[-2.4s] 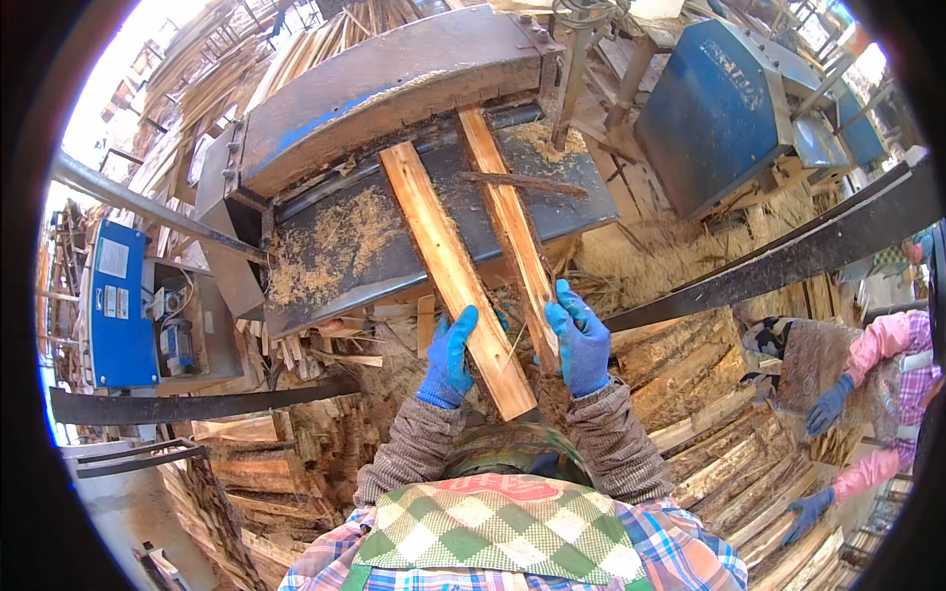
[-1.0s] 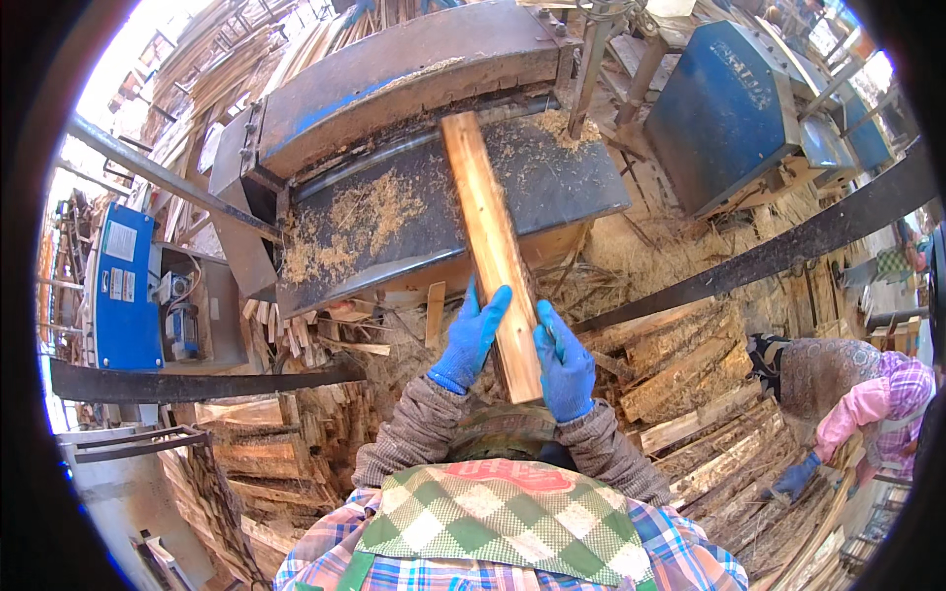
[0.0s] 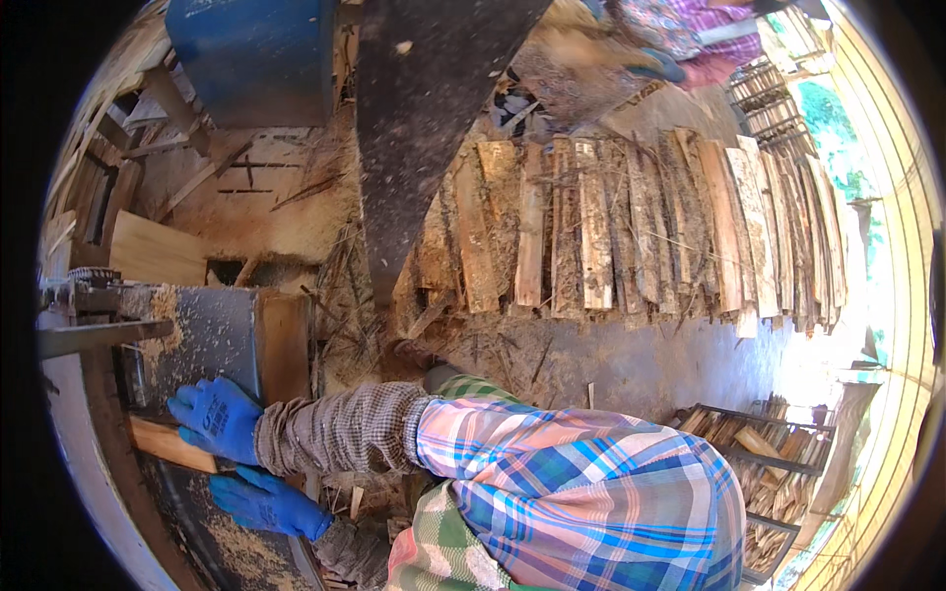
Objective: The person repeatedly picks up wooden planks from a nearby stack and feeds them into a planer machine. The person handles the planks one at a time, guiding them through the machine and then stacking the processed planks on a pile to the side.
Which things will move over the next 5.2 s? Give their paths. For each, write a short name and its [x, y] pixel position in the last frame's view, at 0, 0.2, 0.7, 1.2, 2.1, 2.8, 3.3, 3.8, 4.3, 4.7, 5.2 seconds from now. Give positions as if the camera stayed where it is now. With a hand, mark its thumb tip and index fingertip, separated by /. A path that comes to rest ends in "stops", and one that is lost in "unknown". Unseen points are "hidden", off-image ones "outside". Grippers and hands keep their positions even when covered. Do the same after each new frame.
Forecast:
pale knotted plank: [167, 442] [145, 438] hidden hidden hidden hidden hidden hidden hidden hidden hidden
orange bark-edged plank: hidden hidden outside outside outside [317, 499] [255, 482] [175, 447] hidden hidden hidden
yellow knotted plank: hidden hidden hidden hidden hidden hidden [296, 514] [299, 500] [305, 521] [276, 518] [202, 515]
wide pale plank: hidden hidden hidden hidden hidden hidden hidden hidden [325, 550] [307, 564] [306, 557]
left hand: [240, 466]/[210, 475] [238, 463]/[209, 472] [396, 508]/[379, 524] outside outside/[403, 587] unknown
right hand: [193, 432]/[187, 413] [191, 427]/[188, 415] [186, 405]/[173, 376] outside/[431, 590] [487, 510]/[422, 489] [397, 461]/[423, 436] [317, 442]/[340, 427] [173, 391]/[167, 364] [386, 506]/[354, 484] [345, 503]/[320, 483] [214, 490]/[202, 468]

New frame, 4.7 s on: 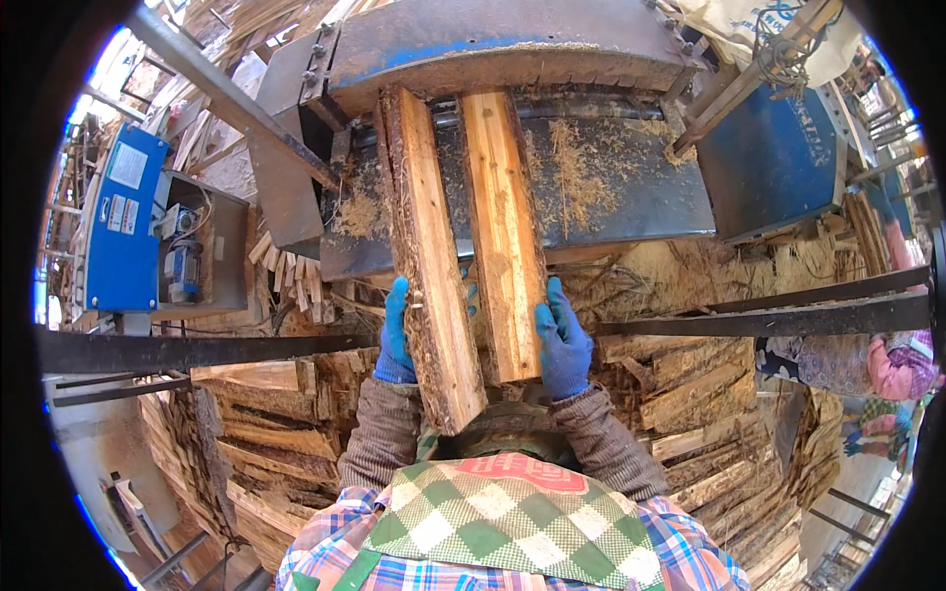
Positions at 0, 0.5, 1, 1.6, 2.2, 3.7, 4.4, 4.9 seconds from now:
yellow knotted plank: [504, 233] [493, 145] hidden hidden hidden hidden hidden hidden
wide pale plank: [436, 259] [437, 259] [455, 277] [456, 188] hidden hidden hidden hidden
streaked bark-edged plank: hidden hidden [389, 287] [391, 270] [438, 265] [492, 258] [489, 166] hidden
left hand: [390, 292]/[427, 270] [395, 288]/[439, 274] [362, 335]/[365, 295] [351, 299]/[405, 274] [410, 286]/[397, 257] [483, 338]/[457, 299] [500, 254]/[458, 202] [480, 227]/[441, 200]
right hand: [543, 314]/[554, 289] [540, 171]/[553, 162] [492, 354]/[506, 318] [509, 196]/[522, 177] [461, 363]/[484, 302] [519, 340]/[540, 303] [536, 188]/[547, 165] [517, 164]/[525, 148]

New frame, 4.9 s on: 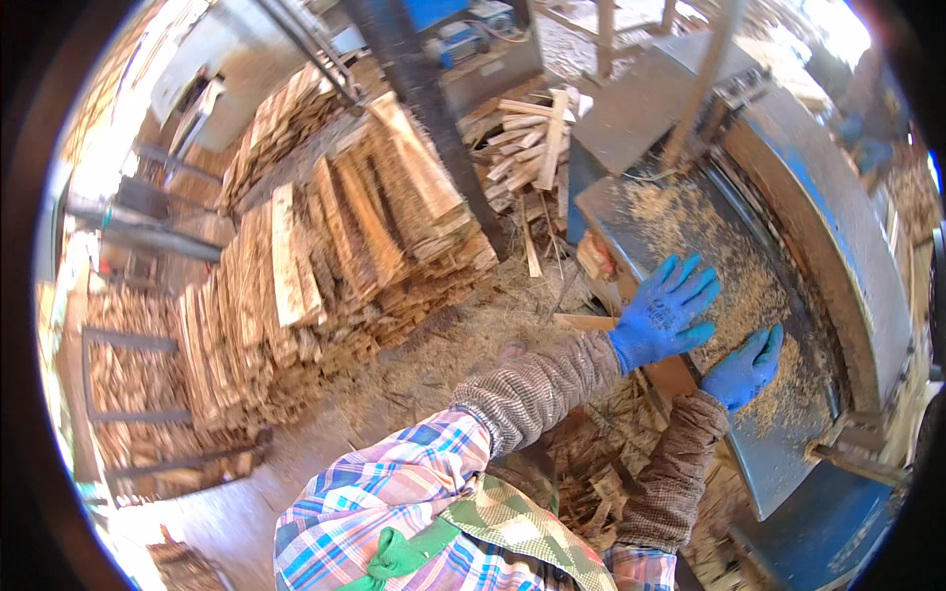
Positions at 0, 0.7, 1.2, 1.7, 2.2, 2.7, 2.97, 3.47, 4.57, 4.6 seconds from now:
tapered brown plank: hidden hidden hidden hidden hidden [704, 374] [734, 425] [778, 409] hidden hidden
pale rough plank: hidden hidden hidden hidden hidden [638, 349] [639, 351] [673, 338] [690, 383] [696, 389]
wavy-grained bark-edged plank: [417, 155] [404, 143] [386, 150] [457, 322] [697, 371] hidden hidden hidden hidden hidden
left hand: [706, 330]/[712, 280] [417, 208]/[437, 209] [421, 186]/[448, 205] [460, 315]/[479, 323] [667, 446]/[663, 368] [603, 322]/[635, 374] [605, 315]/[636, 380] [639, 301]/[671, 359] [618, 330]/[640, 350] [622, 333]/[642, 352]
right hand: [768, 333]/[777, 328] [437, 158]/[477, 144] [419, 174]/[445, 164] [498, 405]/[534, 381] [618, 481]/[684, 469] [595, 471]/[637, 471] [642, 497]/[674, 500] [711, 468]/[735, 482] [630, 454]/[658, 447] [637, 457]/[664, 452]

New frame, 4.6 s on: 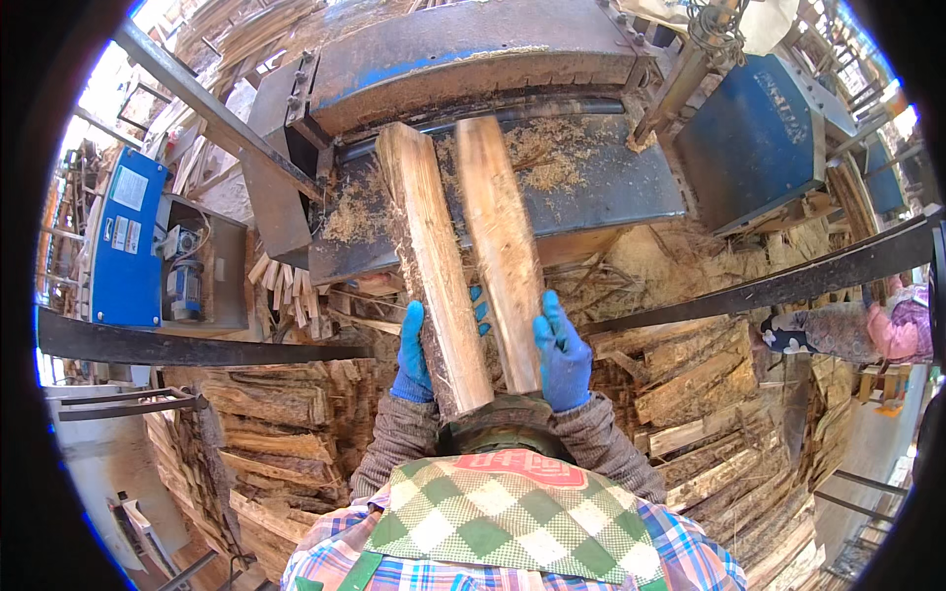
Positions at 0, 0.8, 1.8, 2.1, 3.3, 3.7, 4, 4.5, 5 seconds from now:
pale rough plank: [501, 251] [486, 152] hidden hidden hidden hidden hidden hidden hidden
wide grained plank: [438, 266] [435, 236] [471, 217] [461, 177] hidden hidden hidden hidden hidden
light tan plank: hidden hidden [400, 245] [400, 247] [465, 206] [456, 143] hidden hidden hidden
wavy-grained bark-edged plank: hidden hidden hidden hidden [401, 254] [407, 255] [425, 250] [564, 205] [549, 150]
left hand: [412, 303]/[452, 286] [404, 271]/[451, 262] [369, 277]/[415, 258] [369, 282]/[419, 266] [400, 282]/[373, 258] [404, 278]/[381, 256] [412, 268]/[397, 248] [582, 335]/[547, 280] [569, 200]/[532, 171]
right hand: [537, 327]/[551, 299] [522, 154]/[530, 133] [509, 277]/[519, 255] [493, 200]/[499, 176] [503, 258]/[506, 230] [497, 165]/[510, 154] [474, 244]/[477, 225] [593, 251]/[599, 232] [583, 142]/[590, 133]

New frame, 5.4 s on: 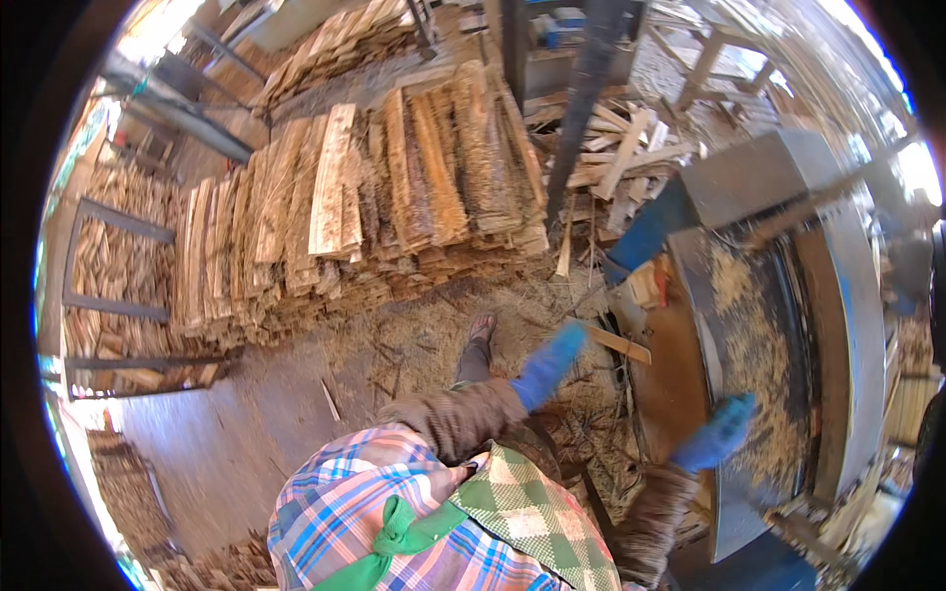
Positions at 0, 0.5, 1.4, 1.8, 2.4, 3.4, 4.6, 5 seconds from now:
narrow rough plank: hidden hidden [661, 301] [714, 448] [722, 484] hidden hidden hidden
tan bark-edged plank: hidden hidden hidden [670, 427] [707, 423] [703, 423] [757, 472] [798, 444]
tapered pale plank: hidden hidden hidden hidden hidden [716, 429] [716, 409] [713, 410]
left hand: [577, 351]/[579, 325] [403, 234]/[428, 233] [605, 386]/[662, 361] [641, 438]/[635, 450] [696, 433]/[680, 435] [685, 399]/[671, 419] [672, 387]/[668, 398] [667, 378]/[668, 401]
right hand: [735, 403]/[743, 391] [411, 212]/[445, 180] [550, 489]/[610, 443] [613, 500]/[627, 499] [666, 526]/[670, 520] [752, 482]/[759, 479] [730, 502]/[744, 505] [765, 490]/[767, 491]

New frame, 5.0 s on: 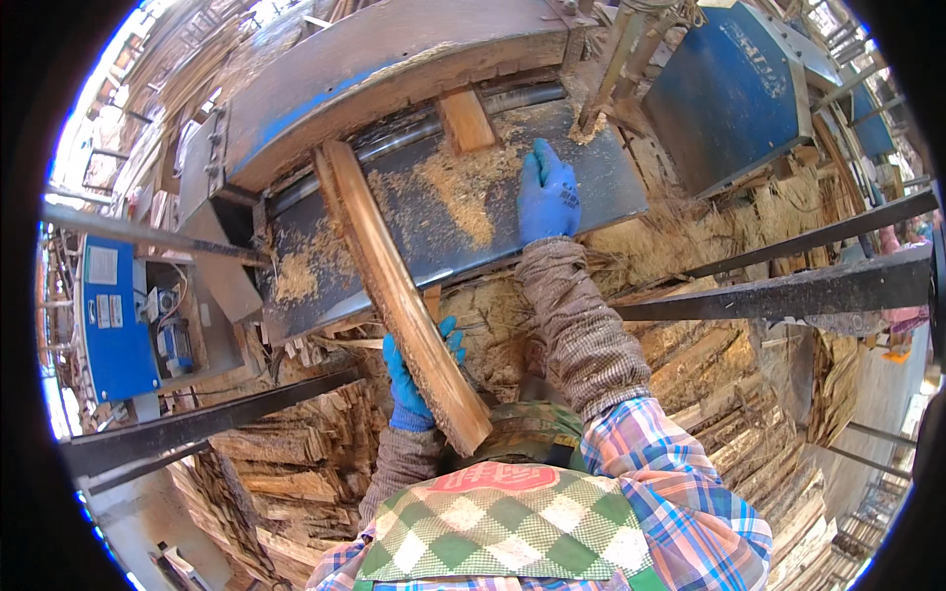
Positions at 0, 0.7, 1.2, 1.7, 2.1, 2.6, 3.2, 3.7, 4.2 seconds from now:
tapered pale plank: [399, 295] [506, 304] [493, 209] [420, 156] hidden hidden hidden hidden hidden
thin dark bark slab: hidden [410, 293] [413, 273] [346, 224] [329, 74] hidden hidden [317, 69] [317, 69]
brown bark-edged plank: hidden hidden hidden hidden hidden hidden [363, 454] [428, 337] [462, 312]
bunch of bark-edged planks: hidden hidden hidden [286, 482] [286, 482] [286, 482] [369, 481] [410, 349] [394, 339]
left hand: [381, 343]/[424, 315] [421, 325]/[403, 302] [442, 331]/[423, 315] [378, 280]/[369, 253] [347, 459]/[364, 429] [325, 494]/[333, 471] [366, 468]/[369, 434] [378, 368]/[424, 336] [369, 381]/[406, 352]
right hand: [530, 157]/[541, 144] [559, 353]/[565, 318] [546, 235]/[546, 216] [466, 311]/[464, 267] [373, 77]/[375, 48] [311, 483]/[294, 452] [453, 490]/[429, 431] [489, 397]/[465, 394] [517, 400]/[527, 365]

